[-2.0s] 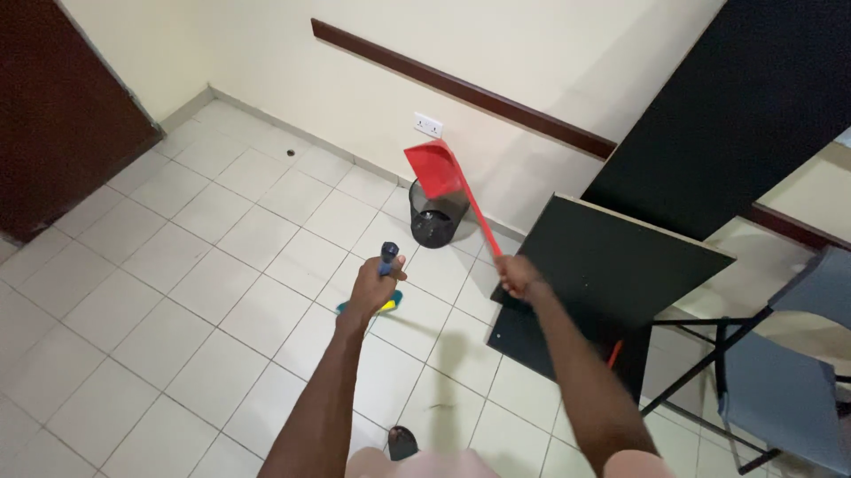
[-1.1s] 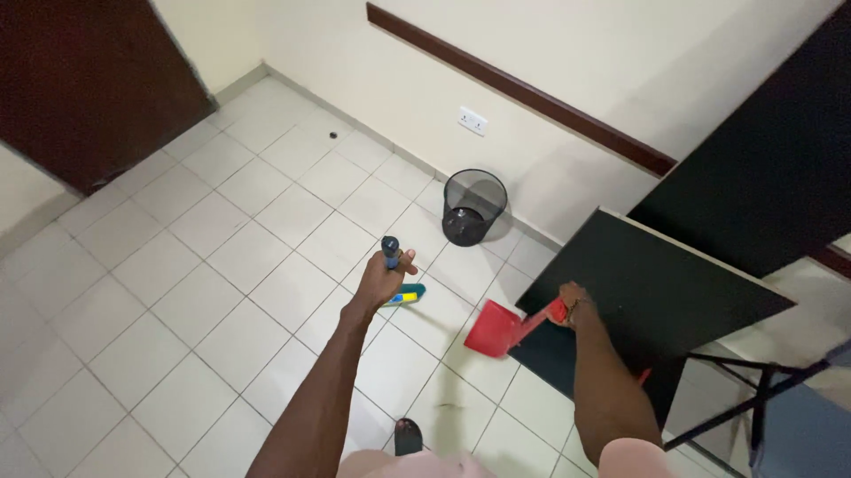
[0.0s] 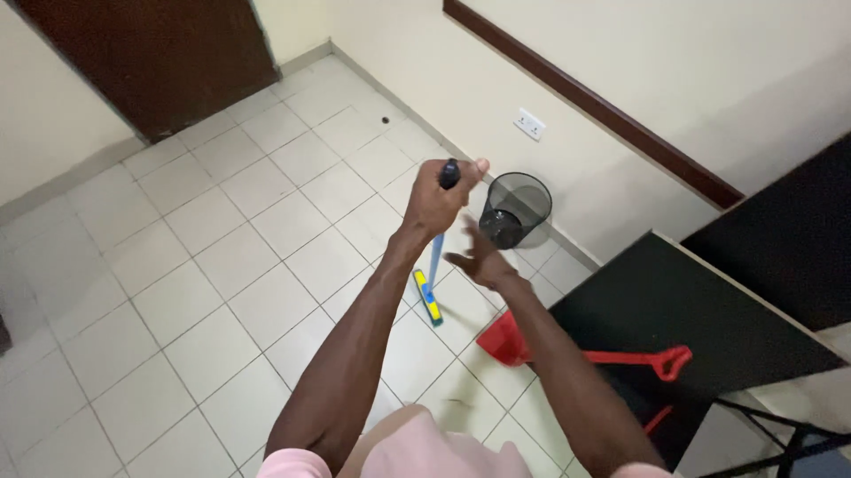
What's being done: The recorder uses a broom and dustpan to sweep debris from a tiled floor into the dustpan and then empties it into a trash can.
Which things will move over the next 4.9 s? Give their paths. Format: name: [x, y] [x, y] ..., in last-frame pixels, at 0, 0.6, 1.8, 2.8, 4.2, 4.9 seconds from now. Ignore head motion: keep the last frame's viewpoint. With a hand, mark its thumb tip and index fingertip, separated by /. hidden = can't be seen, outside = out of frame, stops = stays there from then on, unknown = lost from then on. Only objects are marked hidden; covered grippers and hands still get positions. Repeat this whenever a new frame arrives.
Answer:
blue and yellow broom: [436, 248] [401, 245] [247, 261] [221, 254] [358, 167] [356, 141]
left hand: [474, 156]/[464, 189] [370, 175]/[370, 212] [221, 201]/[219, 222] [239, 250]/[225, 261] [412, 193]/[407, 192] [399, 88]/[386, 113]
right hand: [446, 257]/[468, 225] [396, 252]/[392, 247] [253, 252]/[257, 247] [266, 243]/[258, 245] [383, 182]/[373, 180] [378, 140]/[364, 139]

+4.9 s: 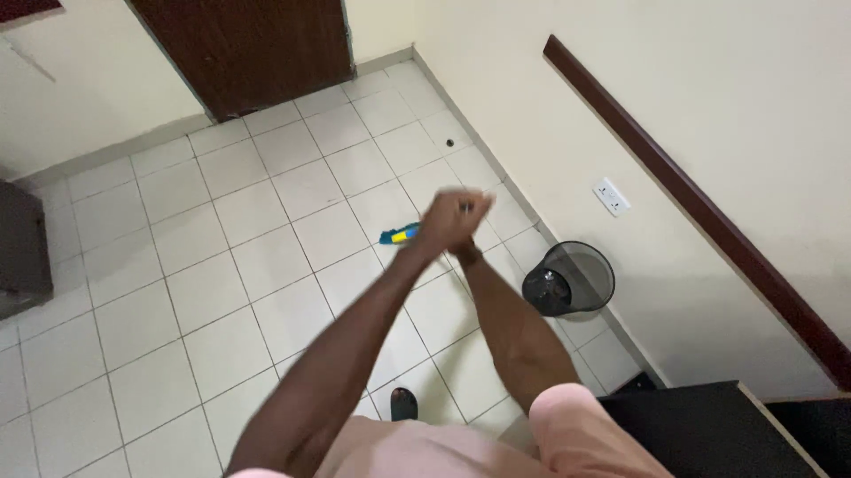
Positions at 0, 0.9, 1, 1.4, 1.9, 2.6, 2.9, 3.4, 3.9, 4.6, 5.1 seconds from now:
blue and yellow broom: [425, 230] [439, 172] [418, 198] [446, 206] [448, 202] [419, 174] [445, 155] [382, 138] [431, 129] [431, 62] [453, 81]
left hand: [493, 203]/[470, 226] [464, 142]/[441, 169] [454, 106]/[438, 139] [447, 122]/[435, 155] [455, 91]/[437, 127] [450, 114]/[430, 145] [441, 80]/[431, 113] [394, 41]/[381, 73] [413, 42]/[407, 70] outside outside/[443, 10]
right hand: [448, 220]/[433, 212] [415, 188]/[416, 185] [416, 181]/[421, 175] [433, 204]/[438, 204] [429, 187]/[434, 190] [406, 176]/[404, 171] [437, 172]/[445, 170] [392, 151]/[396, 145] [425, 148]/[435, 150] [420, 80]/[424, 77] [441, 102]/[447, 101]

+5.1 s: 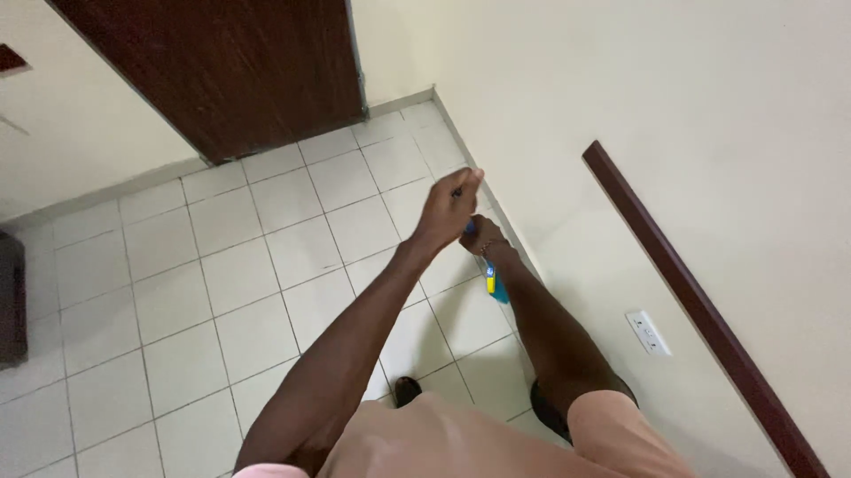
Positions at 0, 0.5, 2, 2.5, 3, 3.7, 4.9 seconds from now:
blue and yellow broom: [476, 243] [470, 216] [414, 216] [424, 224] [472, 202] [427, 153] [390, 96]
left hand: [477, 169]/[469, 199] [479, 124]/[469, 157] [443, 83]/[425, 125] [468, 137]/[451, 167] [481, 95]/[463, 125] [425, 28]/[409, 62] outside
right hand: [460, 235]/[468, 228] [449, 202]/[452, 196] [403, 200]/[403, 197] [411, 203]/[414, 186] [456, 191]/[456, 187] [421, 153]/[429, 152] [375, 113]/[380, 115]

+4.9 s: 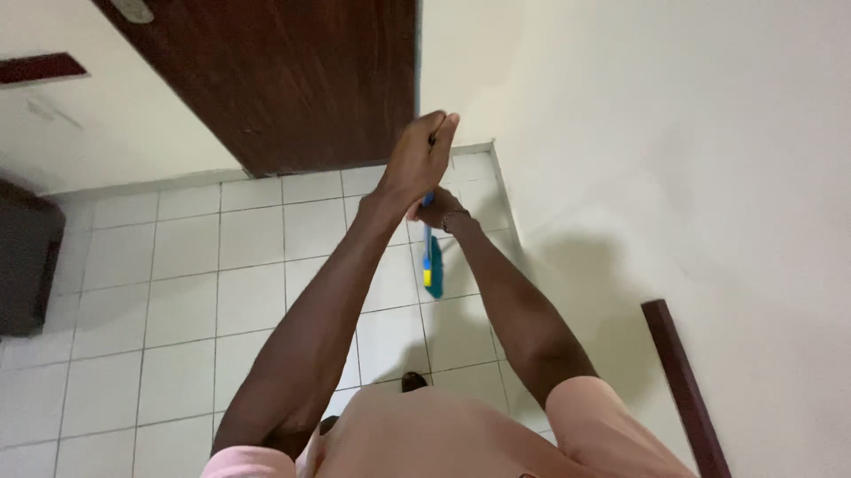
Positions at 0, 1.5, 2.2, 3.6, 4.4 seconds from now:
blue and yellow broom: [428, 223] [389, 212] [452, 199] [500, 97] [447, 94]
left hand: [454, 113]/[440, 146] [396, 111]/[392, 140] [436, 96]/[429, 126] outside/[484, 19] outside/[421, 22]
right hand: [414, 213]/[418, 215] [374, 197]/[375, 177] [429, 189]/[446, 184] [468, 117]/[479, 110] [421, 120]/[421, 112]

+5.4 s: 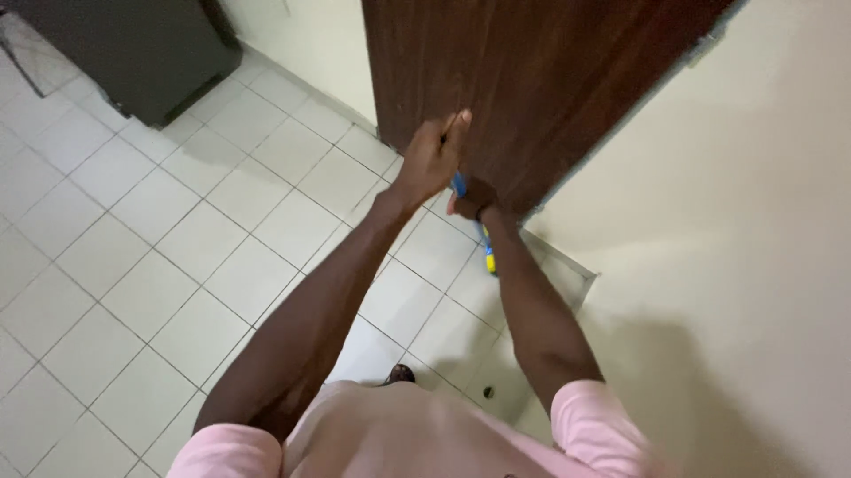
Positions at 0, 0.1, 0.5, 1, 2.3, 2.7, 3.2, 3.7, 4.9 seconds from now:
blue and yellow broom: [472, 215] [452, 215] [382, 207] [379, 233] [292, 247] [281, 254] [197, 283] [173, 320] [140, 307]
left hand: [468, 114]/[462, 147] [455, 119]/[446, 155] [398, 96]/[390, 133] [351, 129]/[345, 163] [244, 142]/[235, 178] [225, 145]/[219, 189] [79, 169]/[88, 217] [66, 221]/[61, 267] [57, 232]/[11, 268]
right hand: [424, 189]/[431, 192] [417, 194]/[423, 199] [370, 188]/[378, 189] [363, 216]/[373, 213] [287, 228]/[293, 228] [268, 232]/[276, 220] [205, 253]/[213, 240] [193, 288]/[202, 271] [176, 260]/[177, 252]

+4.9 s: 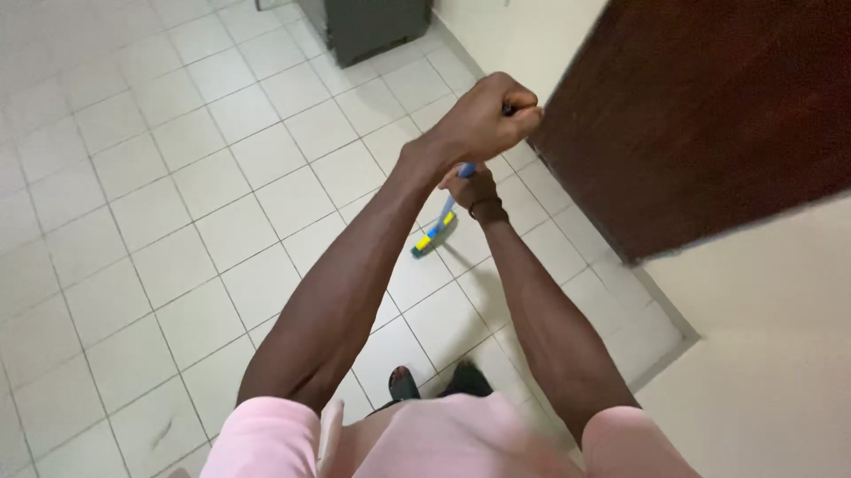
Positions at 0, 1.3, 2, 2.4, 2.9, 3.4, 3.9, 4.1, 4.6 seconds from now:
blue and yellow broom: [452, 199] [569, 116] [624, 107] [591, 71] [556, 17] [503, 27] [527, 14] [488, 26] outside
left hand: [528, 116]/[496, 130] outside/[634, 19] outside outside outside outside outside outside outside
right hand: [443, 176]/[443, 170] [533, 114]/[539, 113] [587, 118]/[599, 125] [560, 68]/[570, 56] [527, 18]/[531, 23] [469, 33]/[473, 50] [500, 28]/[499, 35] [459, 35]/[462, 42] outside/[471, 6]

